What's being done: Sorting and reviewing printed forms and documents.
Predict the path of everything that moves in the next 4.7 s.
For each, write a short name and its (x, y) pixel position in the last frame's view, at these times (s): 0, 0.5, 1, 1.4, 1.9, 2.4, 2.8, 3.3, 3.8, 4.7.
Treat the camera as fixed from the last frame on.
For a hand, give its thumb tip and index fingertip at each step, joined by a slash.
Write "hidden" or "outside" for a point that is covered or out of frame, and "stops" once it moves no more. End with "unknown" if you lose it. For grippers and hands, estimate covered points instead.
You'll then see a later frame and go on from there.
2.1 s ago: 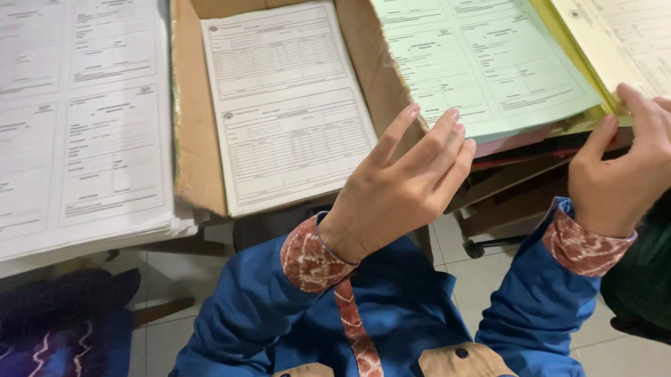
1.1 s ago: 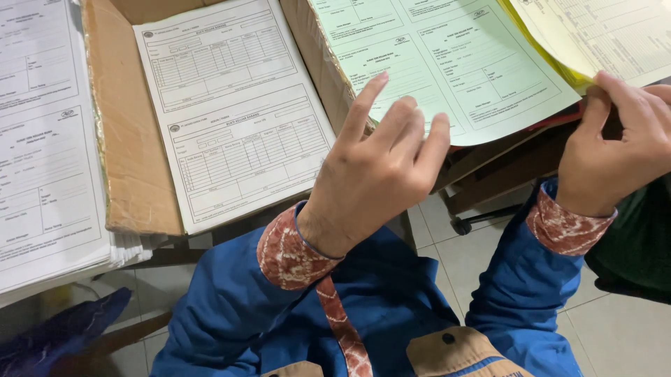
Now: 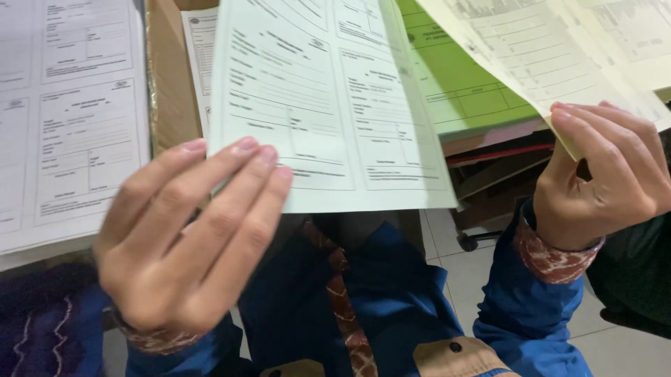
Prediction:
green four-panel form: (330, 73) (206, 76) (219, 60) (248, 57) (329, 69) (329, 91) (316, 70) (310, 67) (312, 74) (325, 77)
yellow printed form: (545, 47) (419, 70) (364, 123) (313, 177) (304, 88) outside hidden hidden hidden hidden
left hand: (282, 149)/(290, 174) (21, 198)/(77, 190) (105, 176)/(119, 188) (130, 178)/(162, 185) (296, 193)/(295, 192) (317, 200)/(314, 178) (304, 179)/(298, 174) (341, 181)/(331, 159) (318, 155)/(322, 154) (280, 187)/(247, 191)
right hand: (570, 102)/(554, 113) (381, 162)/(368, 157) (303, 183)/(292, 184) (362, 212)/(321, 146) (385, 188)/(406, 172) (423, 160)/(415, 163) (401, 153)/(398, 152) (400, 149)/(395, 147) (427, 158)/(427, 156) (408, 150)/(444, 137)

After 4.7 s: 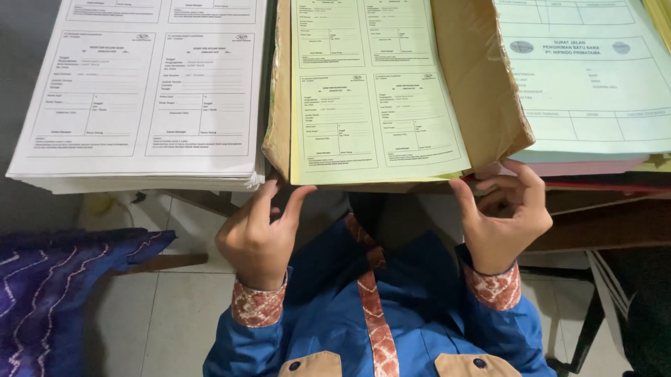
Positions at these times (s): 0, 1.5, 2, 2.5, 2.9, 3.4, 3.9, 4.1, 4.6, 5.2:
white four-panel form: (159, 37) (218, 83) (417, 119) (414, 149) (398, 117) (399, 106) stops
left hand: (311, 186)/(277, 183) (203, 200)/(208, 204) (428, 302)/(427, 294) (448, 256)/(453, 252) (436, 218)/(434, 212) (433, 210)/(422, 199) (433, 209)/(419, 197) (428, 207)/(419, 194) stops
right hand: (455, 174)/(500, 169) (509, 177)/(517, 194) (467, 263)/(502, 257) (500, 235)/(524, 245) (491, 203)/(476, 199) (475, 200)/(478, 191) (467, 202)/(470, 196) (465, 202)/(469, 198) (444, 245)/(450, 252) (451, 227)/(453, 232)

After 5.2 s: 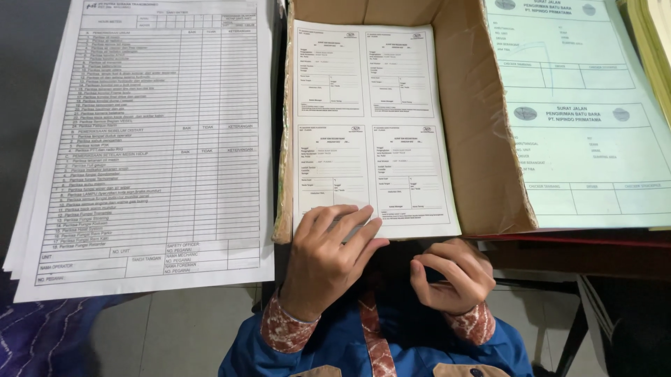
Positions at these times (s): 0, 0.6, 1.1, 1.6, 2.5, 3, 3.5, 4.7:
green Surat Jalan form: (575, 103) (575, 103) (575, 103) (575, 103) (575, 103) (575, 103) (575, 103) (578, 138)
yellow printed form: (663, 26) (663, 26) (663, 26) (663, 26) (663, 26) (663, 26) (663, 26) outside
left hand: (388, 236)/(377, 221) (359, 251)/(344, 241) (312, 252)/(310, 254) (299, 256)/(283, 259) (305, 255)/(288, 253) (380, 290)/(369, 283) (558, 282)/(582, 271) (607, 255)/(578, 271)
right hand: (414, 256)/(417, 259) (444, 230)/(441, 240) (459, 246)/(457, 256) (451, 242)/(473, 245) (448, 245)/(471, 241) (537, 257)/(538, 255) unknown

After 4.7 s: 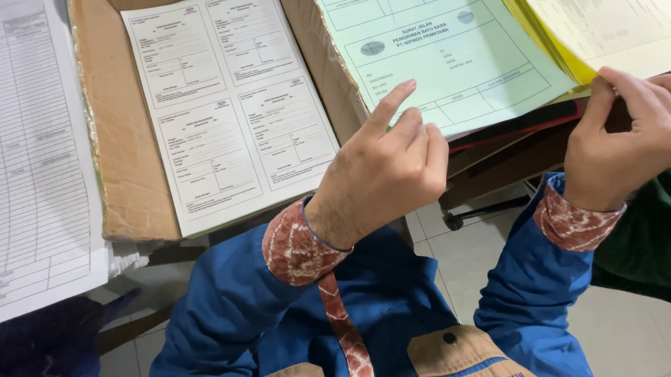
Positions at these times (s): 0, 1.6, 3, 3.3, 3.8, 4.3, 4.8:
green Surat Jalan form: (430, 42) (83, 115) (30, 187) (113, 178) (182, 146) (226, 126) (217, 104)
yellow printed form: (608, 29) (498, 20) (165, 145) (126, 74) hidden hidden hidden
left hand: (425, 125)/(415, 153) outside/(25, 254) outside outside (138, 342)/(121, 346) (184, 266)/(182, 263) (193, 240)/(185, 235)
right hand: (605, 72)/(603, 69) (535, 69)/(522, 75) (141, 247)/(173, 247) (177, 213)/(187, 211) (314, 173)/(343, 144) (348, 199)/(343, 201) (312, 195)/(305, 190)

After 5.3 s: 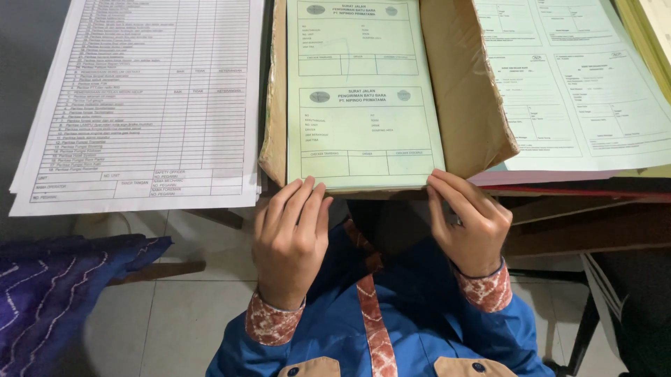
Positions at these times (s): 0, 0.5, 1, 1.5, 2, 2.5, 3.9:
white checklist form: (149, 79) (149, 79) (149, 79) (108, 116) (284, 118) (346, 88) (342, 92)
left hand: (331, 196)/(323, 186) (339, 200)/(328, 179) (222, 209)/(163, 171) (126, 214)/(108, 218) (330, 256)/(339, 237) (385, 205)/(388, 196) (275, 200)/(251, 196)
right hand: (429, 183)/(427, 181) (430, 183)/(425, 180) (439, 187)/(435, 183) (425, 180)/(424, 177) (407, 232)/(414, 243) (422, 195)/(406, 194) (422, 187)/(454, 186)

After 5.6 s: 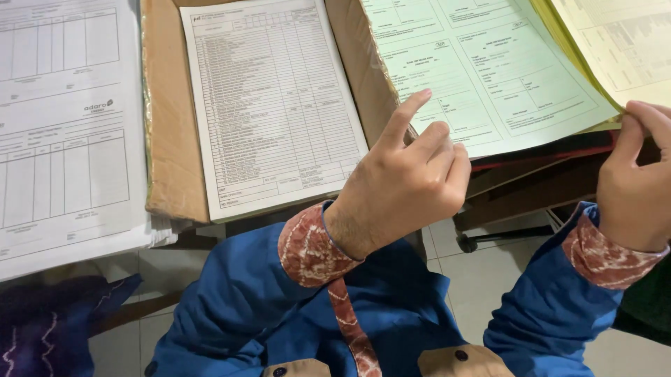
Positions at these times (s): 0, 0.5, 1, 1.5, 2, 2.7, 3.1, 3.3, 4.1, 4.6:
green four-panel form: (467, 47) (462, 66) (293, 63) (93, 124) outside (41, 146) (207, 154) (214, 130) (215, 92) (215, 92)
yellow printed form: (621, 42) (614, 44) (607, 47) (347, 61) (258, 115) (144, 44) (144, 44) (144, 44) hidden hidden
left hand: (443, 134)/(435, 168) (466, 116)/(446, 137) (230, 112)/(231, 141) outside outside (119, 294)/(111, 302) (209, 281)/(205, 274) (201, 243)/(202, 237) (204, 229)/(177, 228) (273, 214)/(264, 192)

